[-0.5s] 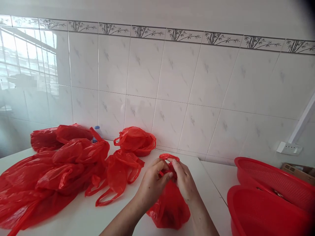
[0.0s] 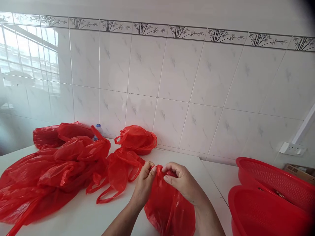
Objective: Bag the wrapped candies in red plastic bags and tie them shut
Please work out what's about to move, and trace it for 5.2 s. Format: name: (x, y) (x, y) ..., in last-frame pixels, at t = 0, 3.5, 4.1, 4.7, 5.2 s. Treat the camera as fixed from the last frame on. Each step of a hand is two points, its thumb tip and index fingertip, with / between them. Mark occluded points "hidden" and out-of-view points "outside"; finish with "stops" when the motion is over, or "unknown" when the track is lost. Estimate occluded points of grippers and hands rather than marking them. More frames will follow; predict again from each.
red plastic bag: (168, 205) (69, 160) (74, 158) stops
red plastic bag: (121, 170) (121, 170) (141, 165) (157, 166) (143, 182)
left hand: (156, 166)/(155, 174) (80, 160)/(79, 153) (141, 182)/(141, 169) (148, 186)/(151, 174) (148, 179)/(153, 182)
right hand: (166, 176)/(163, 175) (162, 180)/(164, 189) (144, 176)/(148, 165) (169, 172)/(168, 179) (158, 184)/(158, 173)

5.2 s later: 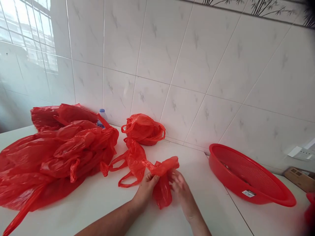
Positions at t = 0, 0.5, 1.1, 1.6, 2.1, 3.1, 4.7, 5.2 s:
red plastic bag: (161, 178) (174, 172) (177, 193) (171, 181) (171, 184) hidden hidden (174, 193)
red plastic colander: (249, 177) (249, 177) (249, 177) (249, 177) (249, 177) (253, 174) outside outside
left hand: (161, 172)/(165, 175) (156, 170)/(158, 170) (155, 167)/(155, 172) (149, 161)/(150, 163) (163, 182)/(173, 175) unknown
right hand: (172, 179)/(171, 167) (198, 176)/(197, 175) (204, 174)/(206, 171) (182, 181)/(182, 178) (181, 200)/(179, 195) (237, 186)/(250, 178) outside unknown

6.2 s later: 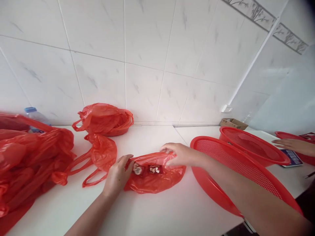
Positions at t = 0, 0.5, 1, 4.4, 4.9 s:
handful of wrapped candies: (235, 191) (235, 191) (231, 186) (209, 166) (206, 147)

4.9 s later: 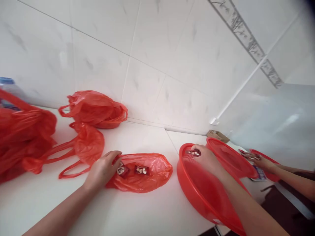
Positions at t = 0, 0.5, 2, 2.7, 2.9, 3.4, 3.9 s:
red plastic bag: (140, 173) (135, 176) (131, 163) (135, 156) stops
handful of wrapped candies: (194, 153) (136, 168) hidden hidden hidden hidden hidden
left hand: (120, 158)/(121, 155) (116, 156)/(119, 154) (105, 150)/(103, 149) (110, 150)/(100, 137) (110, 151)/(101, 137) (102, 146)/(98, 134) (102, 135)/(98, 126)
right hand: (193, 159)/(193, 155) (140, 172)/(137, 159) (160, 151)/(160, 150) (160, 151)/(161, 147) (165, 149)/(165, 145) (166, 151)/(166, 147) (168, 149)/(167, 147)

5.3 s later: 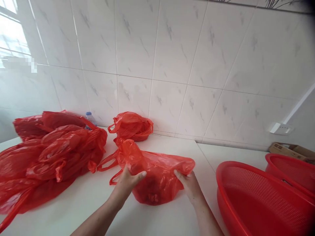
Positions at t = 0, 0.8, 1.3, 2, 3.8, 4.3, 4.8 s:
red plastic bag: (157, 176) (154, 191) (154, 197) (157, 197) (166, 186) stops
right hand: (177, 170)/(175, 160) (169, 170)/(162, 171) (148, 198)/(151, 172) (159, 171)/(154, 173) (162, 181)/(158, 175) (164, 180)/(160, 175) (171, 172)/(171, 168)

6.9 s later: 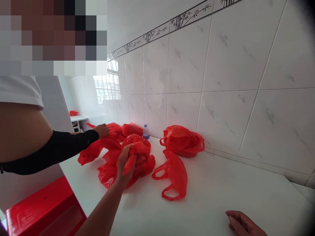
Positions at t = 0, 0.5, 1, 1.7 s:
red plastic bag: (136, 151) (148, 146) stops
red plastic bag: (175, 174) (175, 174) (196, 184) (218, 189)
left hand: (137, 154)/(137, 148) (174, 187)/(184, 178) (204, 180)/(202, 183) unknown

